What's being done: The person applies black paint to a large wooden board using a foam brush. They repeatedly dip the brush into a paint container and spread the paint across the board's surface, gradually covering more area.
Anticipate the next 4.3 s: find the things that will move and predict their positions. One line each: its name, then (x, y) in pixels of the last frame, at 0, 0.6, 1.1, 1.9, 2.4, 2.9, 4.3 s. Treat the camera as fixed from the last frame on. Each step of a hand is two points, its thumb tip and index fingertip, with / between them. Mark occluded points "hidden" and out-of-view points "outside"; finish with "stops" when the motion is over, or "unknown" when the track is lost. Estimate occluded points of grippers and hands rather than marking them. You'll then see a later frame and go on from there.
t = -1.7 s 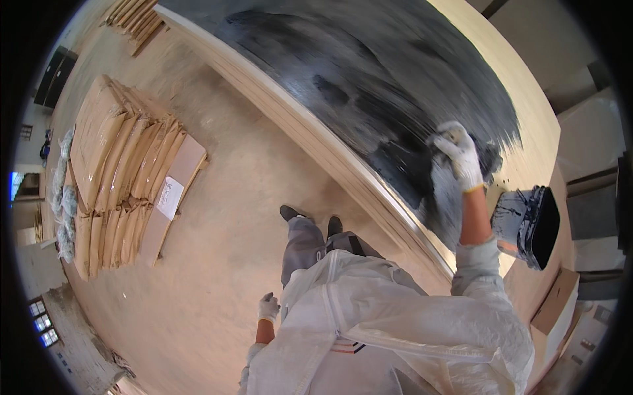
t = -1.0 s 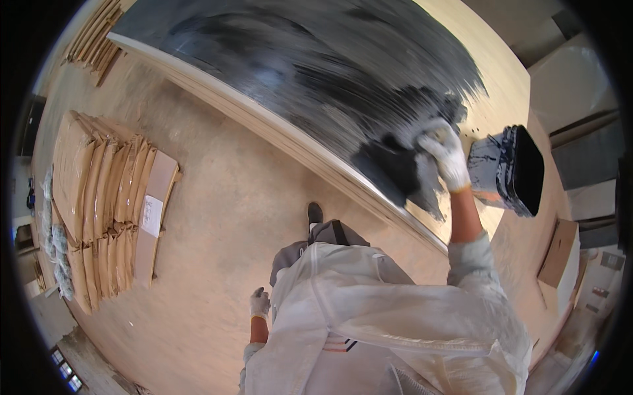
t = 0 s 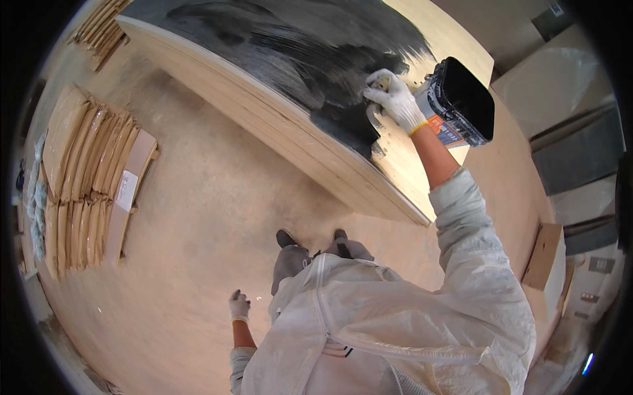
wide black paint brush: (350, 120) (361, 134) (370, 138) (399, 165) (430, 190) (433, 184) (405, 194)
left hand: (242, 294)/(239, 288) (299, 315)/(295, 311) (300, 308)/(296, 303) (305, 305)/(300, 301) (309, 308)/(306, 303) (309, 293)/(302, 288) (474, 214)/(469, 208)
right hand: (369, 95)/(374, 86) (377, 101)/(380, 91) (376, 108)/(379, 97) (408, 136)/(411, 126) (445, 164)/(448, 157) (452, 160)/(455, 153) (424, 190)/(405, 186)

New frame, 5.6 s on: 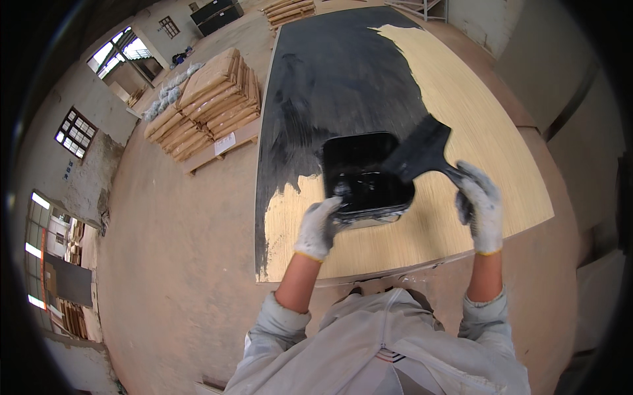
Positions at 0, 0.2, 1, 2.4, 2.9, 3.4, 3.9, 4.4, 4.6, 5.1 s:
wide black paint brush: (425, 152) (461, 152) (517, 147) (478, 184) (343, 221) (289, 240) (418, 188) (418, 180) (357, 183) (407, 169)
square bucket of black paint: (368, 179) (419, 168) (513, 146) stops
left hand: (335, 198)/(342, 197) (390, 179)/(393, 184) (504, 144)/(503, 152) (338, 306)/(338, 301) (297, 349)/(297, 345) (307, 363)/(307, 361) (341, 348)/(340, 343) (337, 344)/(336, 341) (339, 345)/(338, 341) (347, 340)/(347, 337)
right hand: (466, 178)/(460, 166) (505, 180)/(499, 168) (522, 134)/(524, 143) (521, 169)/(513, 169) (378, 201)/(373, 199) (312, 234)/(304, 229) (441, 190)/(430, 184) (441, 185)/(429, 177) (383, 185)/(370, 178) (423, 175)/(418, 171)

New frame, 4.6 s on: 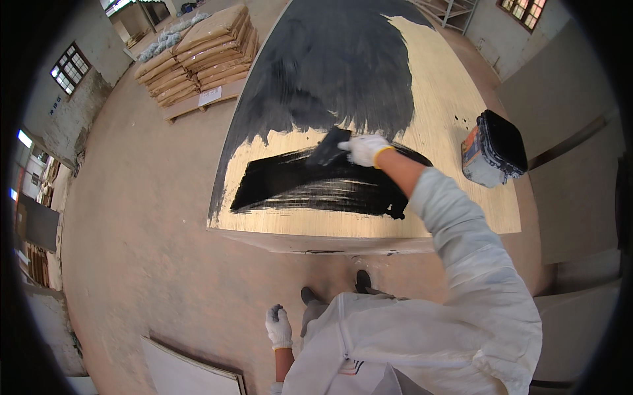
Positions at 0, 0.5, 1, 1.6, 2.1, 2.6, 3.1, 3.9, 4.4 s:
wide black paint brush: (331, 146) (384, 145) (423, 197) (422, 217) (290, 210) (379, 210) (307, 155) (348, 142) (294, 155)
left hand: (281, 309)/(281, 305) (291, 306)/(291, 303) (278, 306)/(278, 303) (285, 310)/(285, 307) (278, 308)/(277, 305) (269, 328)/(270, 327) (263, 336)/(265, 335) (261, 319)/(263, 318) (265, 321)/(267, 320)
right hand: (357, 153)/(345, 144) (398, 154)/(395, 151) (442, 211)/(437, 199) (436, 239)/(432, 222) (306, 222)/(311, 216) (392, 229)/(394, 214) (333, 164)/(328, 156) (368, 153)/(367, 148) (327, 157)/(317, 150)

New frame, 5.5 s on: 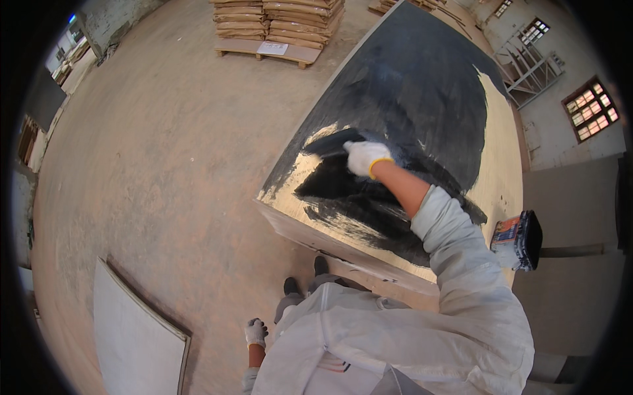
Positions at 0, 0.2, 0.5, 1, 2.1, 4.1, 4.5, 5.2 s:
wide black paint brush: (333, 143) (327, 145) (321, 151) (330, 147) (308, 201) (327, 158) (301, 170) (377, 222)
left hand: (258, 320)/(260, 318) (257, 321)/(258, 320) (260, 325)/(262, 324) (260, 323)/(261, 321) (276, 334)/(277, 333) (288, 348)/(287, 346) (289, 346)/(289, 344) (325, 365)/(325, 363)
right hand: (353, 157)/(349, 151) (359, 153)/(349, 145) (363, 152)/(341, 145) (365, 149)/(343, 144) (342, 172)/(323, 185) (350, 132)/(328, 149) (327, 139)/(305, 157) (397, 194)/(380, 212)

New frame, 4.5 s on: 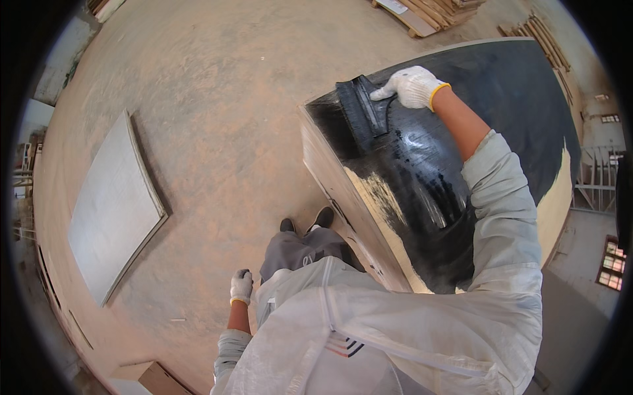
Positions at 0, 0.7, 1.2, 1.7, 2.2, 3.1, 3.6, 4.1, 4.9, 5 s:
wide black paint brush: (364, 107) (407, 203) (386, 189) (413, 197) (412, 213) (437, 258) (427, 257) (431, 271) (439, 290) (437, 289)
left hand: (249, 272)/(250, 270) (270, 309)/(272, 307) (271, 317)/(271, 313) (282, 317)/(282, 314) (278, 312)/(278, 310) (291, 317)/(292, 314) (308, 342)/(308, 339) (312, 343)/(312, 340) (307, 337)/(307, 333) (306, 335)/(306, 331)
right hand: (406, 93)/(375, 97) (443, 188)/(415, 195) (429, 168)/(401, 176) (450, 189)/(428, 190) (449, 208)/(422, 208) (472, 251)/(449, 252) (461, 252)/(439, 250) (463, 267)/(442, 266) (470, 282)/(449, 281) (465, 283)/(444, 283)

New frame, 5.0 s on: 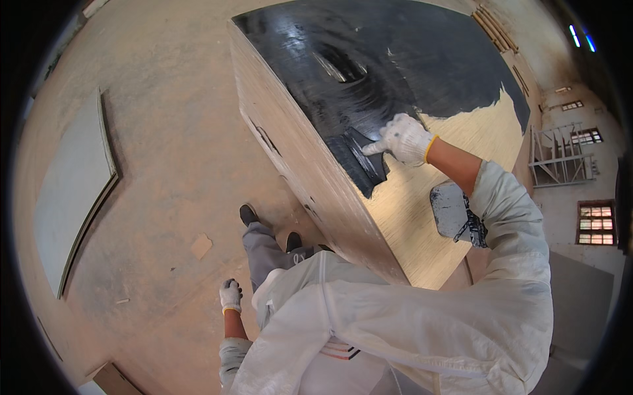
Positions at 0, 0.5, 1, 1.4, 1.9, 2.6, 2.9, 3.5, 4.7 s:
wide black paint brush: (360, 159) (358, 160) (376, 129) (342, 134) (302, 65) (315, 78) (352, 59) (349, 47) (377, 50)
left hand: (234, 280)/(235, 278) (232, 278)/(232, 275) (252, 203)/(252, 195) (309, 164)/(316, 138) (279, 69)/(286, 67) (292, 70)/(293, 71) (340, 51)/(336, 53) (338, 37)/(340, 38) (373, 41)/(375, 44)
right hand: (390, 144)/(366, 151) (386, 145)/(364, 151) (385, 157)/(381, 130) (317, 147)/(333, 134) (340, 186)/(351, 171) (409, 253)/(423, 248) (410, 253)/(426, 251) (413, 266)/(425, 272) (412, 262)/(424, 268)

